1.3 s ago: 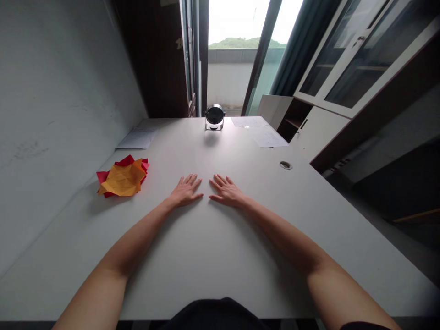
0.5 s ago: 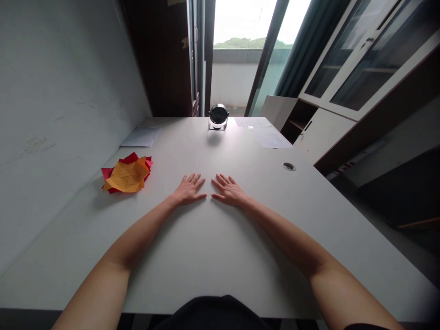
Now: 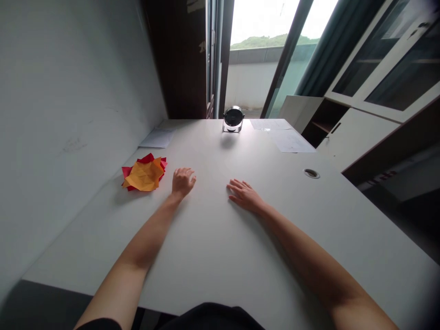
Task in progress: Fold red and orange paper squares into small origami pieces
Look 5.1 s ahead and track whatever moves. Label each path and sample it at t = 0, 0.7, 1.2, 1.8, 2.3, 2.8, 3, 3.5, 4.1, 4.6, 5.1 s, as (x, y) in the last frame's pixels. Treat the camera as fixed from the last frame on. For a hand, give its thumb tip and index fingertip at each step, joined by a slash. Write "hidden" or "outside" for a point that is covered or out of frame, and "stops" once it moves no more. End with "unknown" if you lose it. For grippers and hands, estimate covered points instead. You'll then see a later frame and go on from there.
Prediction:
orange origami paper: (144, 176) (145, 172) (201, 181) (216, 182) (219, 182) (222, 185) (223, 184) (226, 180) (223, 180) (219, 179) (218, 178)
left hand: (195, 176)/(195, 173) (164, 173)/(165, 171) (218, 186)/(221, 184) (220, 192)/(217, 170) (216, 189)/(216, 178) (211, 184)/(213, 184) (210, 178)/(209, 179) (213, 177)/(206, 166) (208, 174)/(204, 166) (205, 172)/(202, 168) (206, 173)/(204, 171)
right hand: (230, 196)/(227, 186) (231, 195)/(227, 186) (239, 185)/(234, 183) (225, 180)/(219, 177) (228, 190)/(227, 177) (230, 186)/(230, 186) (236, 179)/(237, 180) (240, 175)/(240, 175) (232, 182)/(232, 177) (230, 186)/(226, 175) (236, 183)/(231, 176)

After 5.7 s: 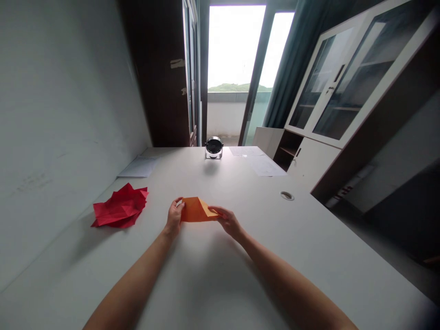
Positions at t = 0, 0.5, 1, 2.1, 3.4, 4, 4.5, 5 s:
orange origami paper: (198, 210) (196, 210) (203, 210) (206, 213) (199, 215) (202, 216) stops
right hand: (215, 218)/(209, 209) (212, 218)/(206, 215) (213, 214)/(208, 215) (215, 212)/(213, 212) (213, 213)/(212, 218) (211, 215)/(209, 218) (208, 218)/(207, 220) (207, 220)/(206, 220)

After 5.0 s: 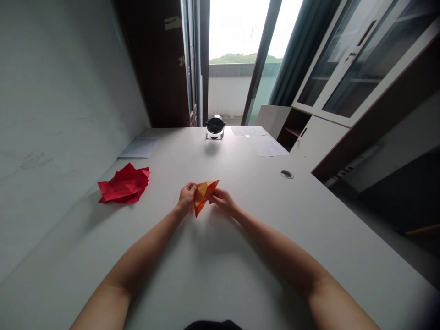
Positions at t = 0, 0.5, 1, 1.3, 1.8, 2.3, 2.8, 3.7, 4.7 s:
orange origami paper: (203, 194) (202, 195) (208, 195) (213, 195) (216, 192) (209, 196) (206, 191) (211, 191) (208, 188)
left hand: (198, 184)/(198, 187) (198, 184)/(197, 188) (200, 186)/(201, 189) (202, 187)/(205, 190) (214, 199)/(210, 183) (206, 192)/(209, 184) (202, 191)/(201, 187) (205, 198)/(210, 190) (204, 188)/(204, 189)
right hand: (208, 196)/(207, 197) (206, 200)/(205, 198) (208, 197)/(205, 197) (210, 195)/(208, 195) (215, 193)/(213, 192) (214, 193)/(212, 188) (216, 190)/(213, 187) (215, 189)/(213, 187) (218, 186)/(214, 188)

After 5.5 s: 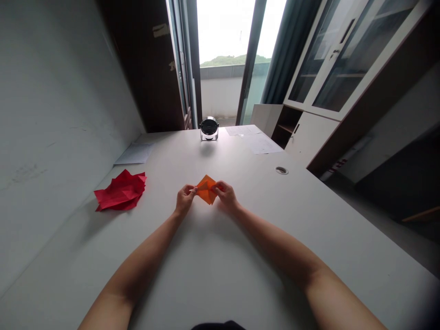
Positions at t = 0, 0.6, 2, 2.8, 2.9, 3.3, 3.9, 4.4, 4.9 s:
orange origami paper: (207, 190) (207, 195) (204, 199) (202, 200) (201, 200) (200, 198) (206, 203) (204, 202) (201, 200)
left hand: (197, 188)/(196, 190) (201, 191)/(202, 191) (194, 186)/(202, 191) (198, 188)/(200, 194) (197, 188)/(199, 194) (194, 186)/(197, 193) (204, 193)/(205, 196) (201, 191)/(201, 195) (194, 186)/(195, 193)
right hand: (213, 187)/(214, 189) (210, 191)/(209, 185) (212, 188)/(213, 193) (210, 190)/(210, 192) (211, 189)/(209, 191) (208, 195)/(204, 193) (207, 194)/(212, 196) (208, 192)/(211, 197) (210, 189)/(213, 197)

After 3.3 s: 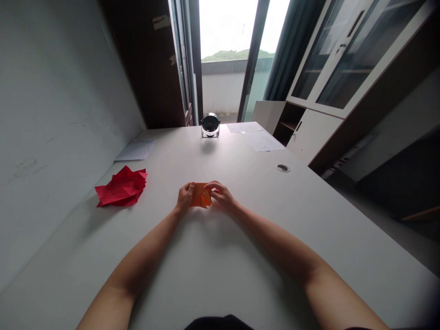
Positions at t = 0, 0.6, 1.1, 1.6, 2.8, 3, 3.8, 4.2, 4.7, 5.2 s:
left hand: (195, 183)/(197, 190) (205, 190)/(206, 193) (202, 188)/(202, 192) (195, 183)/(196, 190) (191, 181)/(191, 185) (189, 181)/(189, 184) (195, 184)/(195, 185) (201, 186)/(205, 186) stops
right hand: (209, 193)/(205, 190) (208, 191)/(213, 193) (209, 189)/(212, 194) (211, 187)/(213, 194) (204, 199)/(205, 200) (203, 201)/(204, 200) (206, 191)/(204, 191) (205, 193)/(203, 195) (207, 190)/(210, 193) (210, 186)/(210, 188)

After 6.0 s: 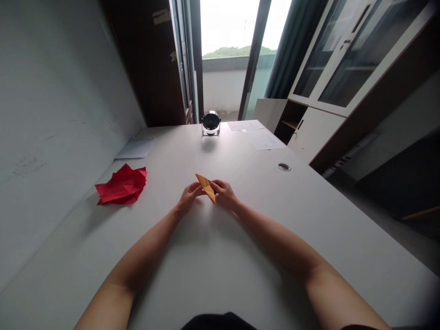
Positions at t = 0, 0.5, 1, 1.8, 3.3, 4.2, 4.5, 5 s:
left hand: (203, 186)/(206, 185) (202, 187)/(206, 185) (202, 187)/(206, 184) (204, 188)/(207, 185) (206, 188)/(206, 190) (207, 189)/(202, 194) (205, 189)/(202, 194) (205, 192)/(208, 186)
right hand: (211, 183)/(208, 186) (211, 183)/(209, 186) (211, 184)/(209, 186) (212, 183)/(210, 186) (205, 193)/(208, 195) (209, 193)/(211, 194) (207, 195)/(209, 196) (208, 195)/(208, 197)

